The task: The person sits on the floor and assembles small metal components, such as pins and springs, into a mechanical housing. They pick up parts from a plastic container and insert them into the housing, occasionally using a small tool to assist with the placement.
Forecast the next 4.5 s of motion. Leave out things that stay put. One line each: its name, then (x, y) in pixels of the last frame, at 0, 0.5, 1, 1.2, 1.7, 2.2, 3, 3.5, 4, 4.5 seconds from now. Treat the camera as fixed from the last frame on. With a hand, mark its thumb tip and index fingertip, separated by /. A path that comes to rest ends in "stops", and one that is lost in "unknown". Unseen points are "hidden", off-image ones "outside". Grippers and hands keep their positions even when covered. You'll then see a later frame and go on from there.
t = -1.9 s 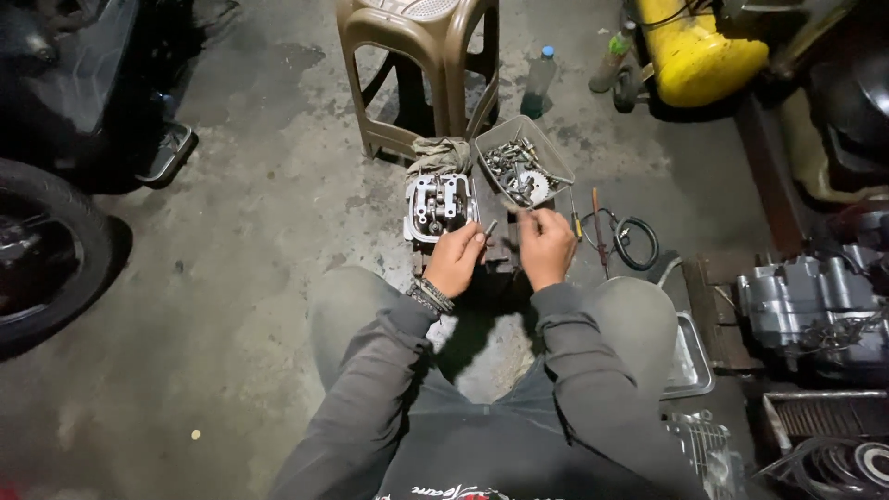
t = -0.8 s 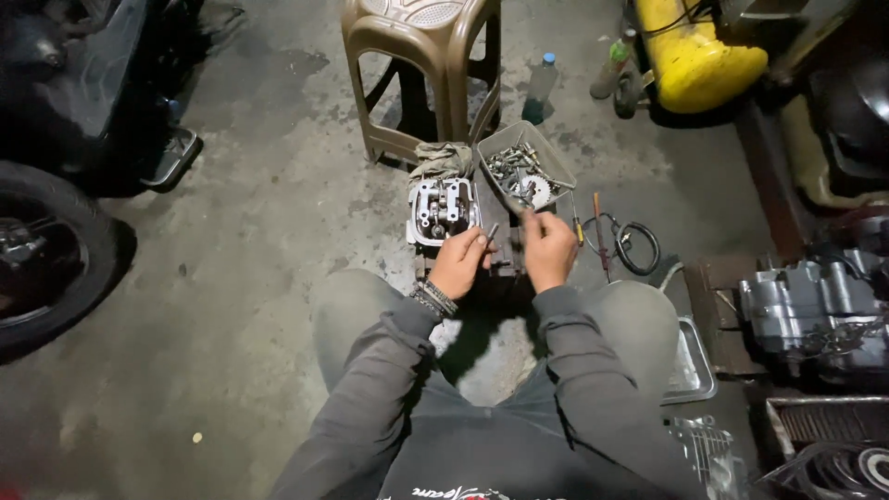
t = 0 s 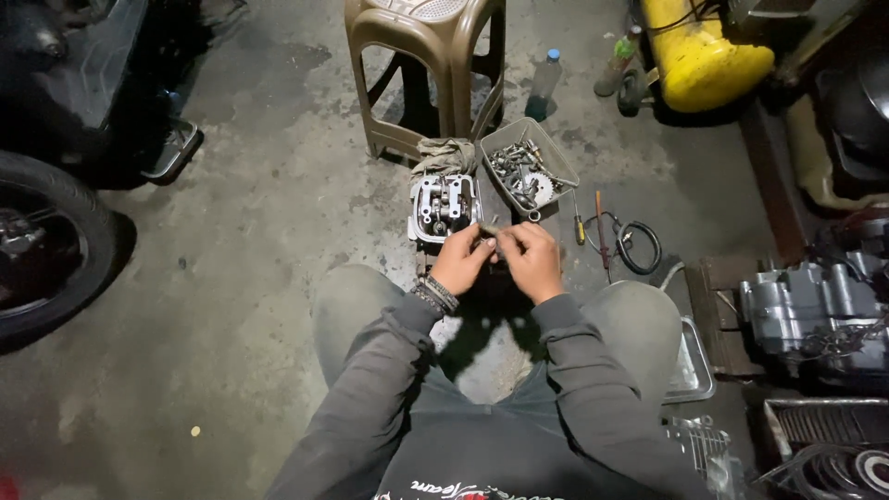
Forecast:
small wooden-handled brush: (497, 233) (516, 216) (521, 219) (504, 229) (525, 211) (500, 238) (508, 231) (516, 233) (509, 225) (522, 221)
metal bolt: (493, 224) (488, 224) (487, 223) (490, 234) (487, 225) (488, 224) (488, 228) (493, 243) (485, 223) (486, 222)
left hand: (495, 239)/(497, 243) (486, 235)/(494, 236) (485, 233)/(494, 234) (488, 239)/(493, 243) (483, 235)/(491, 240) (481, 233)/(491, 241) (482, 234)/(489, 252) (499, 248)/(496, 249) (477, 231)/(487, 245) (475, 227)/(487, 244)
right hand: (501, 233)/(502, 236) (521, 217)/(524, 234) (524, 220)/(529, 234) (504, 228)/(519, 247) (529, 219)/(539, 235) (500, 237)/(512, 252) (508, 230)/(514, 239) (506, 237)/(508, 237) (512, 222)/(515, 237) (528, 223)/(528, 242)

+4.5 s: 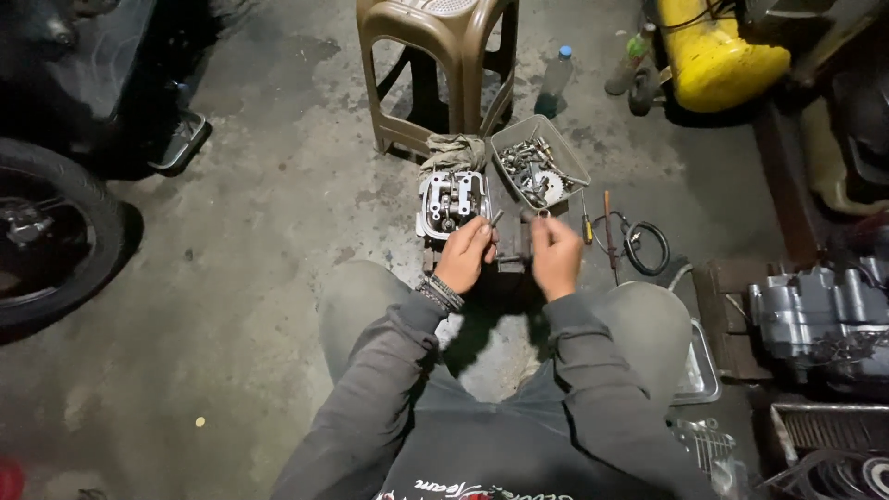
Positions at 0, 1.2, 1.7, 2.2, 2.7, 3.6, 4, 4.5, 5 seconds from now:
small wooden-handled brush: (532, 219) (512, 230) (534, 209) (507, 235) (531, 212) (512, 239) (518, 229) (529, 224) (507, 237)
metal bolt: (496, 219) (499, 228) (501, 221) (500, 220) (501, 222) (506, 224) (502, 228) (508, 242) (508, 227)
left hand: (484, 224)/(496, 242) (494, 230)/(492, 251) (490, 229)/(495, 246) (488, 224)/(493, 251) (491, 230)/(492, 250) stops
right hand: (538, 221)/(538, 240) (521, 224)/(522, 256) (543, 215)/(545, 241) (512, 232)/(522, 260) (540, 217)/(540, 244) (518, 233)/(521, 258) (522, 227)/(528, 249) (516, 232)/(515, 227) (509, 236)/(506, 248)

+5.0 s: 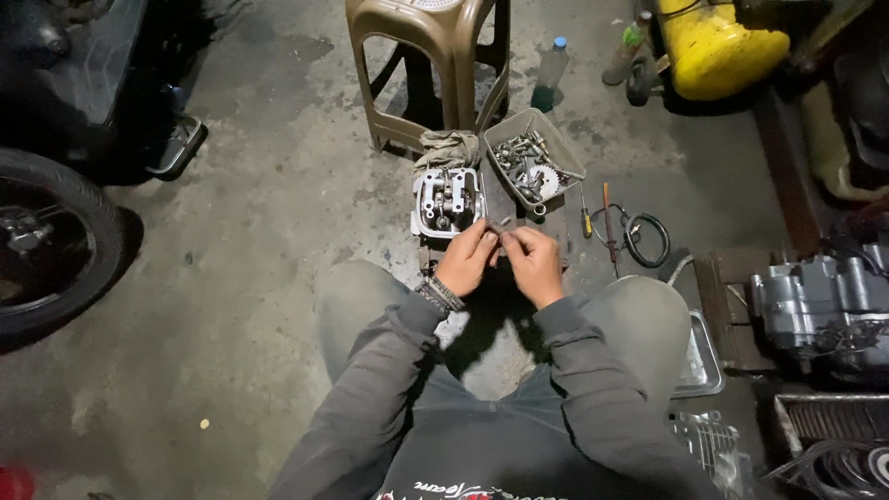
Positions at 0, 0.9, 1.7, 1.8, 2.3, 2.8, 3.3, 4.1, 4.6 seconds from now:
small wooden-handled brush: (503, 233) (537, 201) (513, 235) (503, 235) (529, 207) (500, 229) (518, 214) (530, 207) (524, 216)
metal bolt: (503, 224) (498, 223) (488, 224) (490, 225) (486, 222) (477, 219) (482, 224) (488, 224) (504, 246)
left hand: (491, 232)/(500, 245) (484, 225)/(495, 248) (477, 216)/(487, 245) (476, 220)/(484, 249) (471, 216)/(482, 245) (470, 221)/(475, 242) (474, 226)/(480, 247) (484, 227)/(494, 247) (500, 238)/(507, 265)
right hand: (505, 233)/(502, 244) (543, 212)/(537, 235) (513, 234)/(520, 254) (505, 232)/(511, 256) (534, 214)/(526, 241) (505, 229)/(515, 255) (526, 221)/(528, 249) (539, 216)/(531, 238) (516, 227)/(538, 245)

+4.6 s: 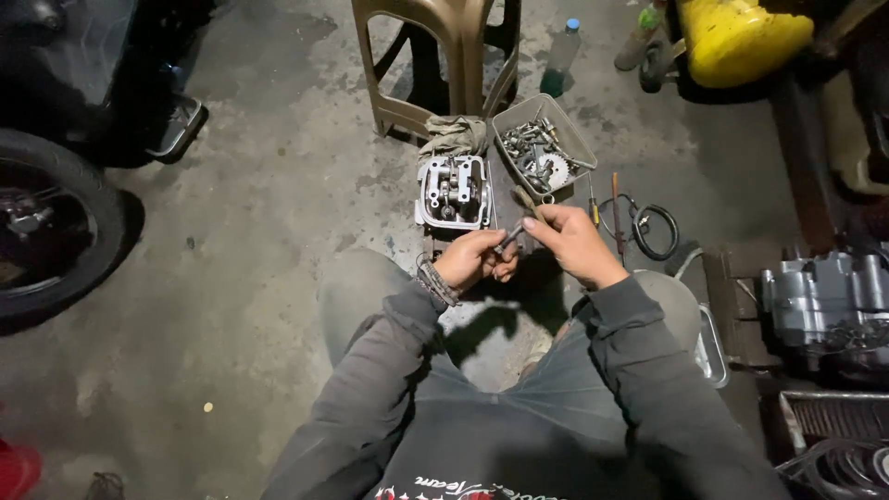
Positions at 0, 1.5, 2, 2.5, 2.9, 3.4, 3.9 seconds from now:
small wooden-handled brush: (532, 207) (526, 216) (521, 216) (534, 198) (532, 201) (520, 219) (510, 217)
metal bolt: (510, 237) (503, 219) (499, 217) (490, 204) (495, 209) (497, 212) (489, 207)
left hand: (506, 230)/(512, 257) (494, 224)/(509, 230) (492, 221)/(507, 211) (481, 211)/(496, 196) (487, 214)/(503, 195) (491, 218)/(505, 200) (482, 213)/(495, 195)
right hand: (523, 218)/(545, 238) (529, 211)/(543, 224) (522, 215)/(535, 224) (541, 199)/(548, 218) (538, 204)/(550, 221) (522, 215)/(534, 231) (519, 217)/(534, 233)

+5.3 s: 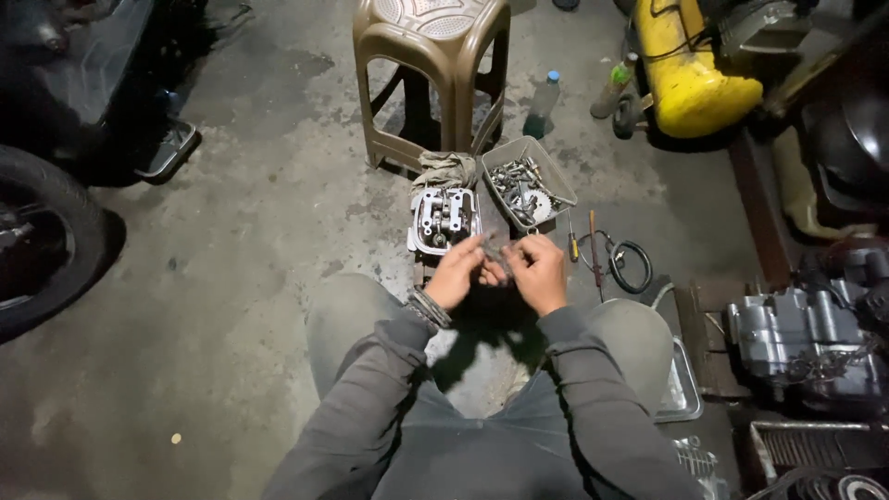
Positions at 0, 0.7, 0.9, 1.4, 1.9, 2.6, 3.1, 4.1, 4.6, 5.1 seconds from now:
small wooden-handled brush: (501, 250) (509, 239) (506, 238) (519, 238) (535, 204) (562, 124) (559, 159) stops
metal bolt: (486, 243) (481, 235) (482, 235) (483, 241) (475, 229) (483, 121) (479, 137) hidden hidden hidden
left hand: (483, 249)/(496, 229) (477, 245)/(492, 229) (475, 245)/(487, 232) (477, 249)/(493, 240) (464, 229)/(496, 230) (482, 131)/(497, 133) (481, 151)/(483, 139) (499, 171)/(493, 173) (508, 171)/(502, 173) (511, 159)/(507, 155)
right hand: (506, 246)/(518, 260) (514, 239)/(525, 255) (511, 235)/(523, 255) (517, 236)/(528, 255) (546, 208)/(541, 239) (582, 142)/(578, 128) (576, 174)/(571, 165) (578, 171)/(569, 160) stops

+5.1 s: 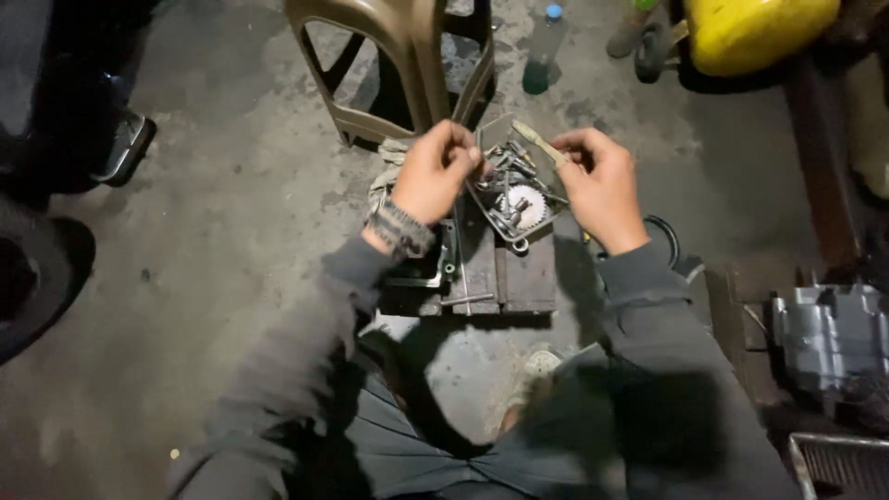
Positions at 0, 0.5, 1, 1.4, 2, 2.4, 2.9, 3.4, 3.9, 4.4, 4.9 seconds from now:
small wooden-handled brush: (542, 144) (505, 164) (491, 177) (498, 166) (500, 175) (510, 165) (510, 164) (489, 171) (485, 172) (498, 166) (476, 198)
metal bolt: (478, 143) (468, 172) (468, 176) (456, 177) (470, 186) (480, 188) (477, 182) (458, 170) (459, 175) (442, 178) (462, 197)
left hand: (480, 155)/(477, 148) (456, 174)/(470, 170) (454, 177)/(473, 173) (441, 172)/(457, 169) (457, 190)/(467, 178) (480, 200)/(489, 207) (466, 189)/(480, 209) (450, 178)/(464, 199) (452, 179)/(467, 198) (435, 186)/(455, 201) (453, 209)/(472, 215)
right hand: (567, 159)/(555, 145) (517, 173)/(511, 164) (492, 182)/(500, 195) (500, 167)/(529, 197) (480, 176)/(477, 172) (491, 169)/(490, 172) (490, 170)/(491, 165) (496, 173)/(496, 191) (489, 173)/(498, 196) (501, 173)/(511, 196) (478, 202)/(480, 197)

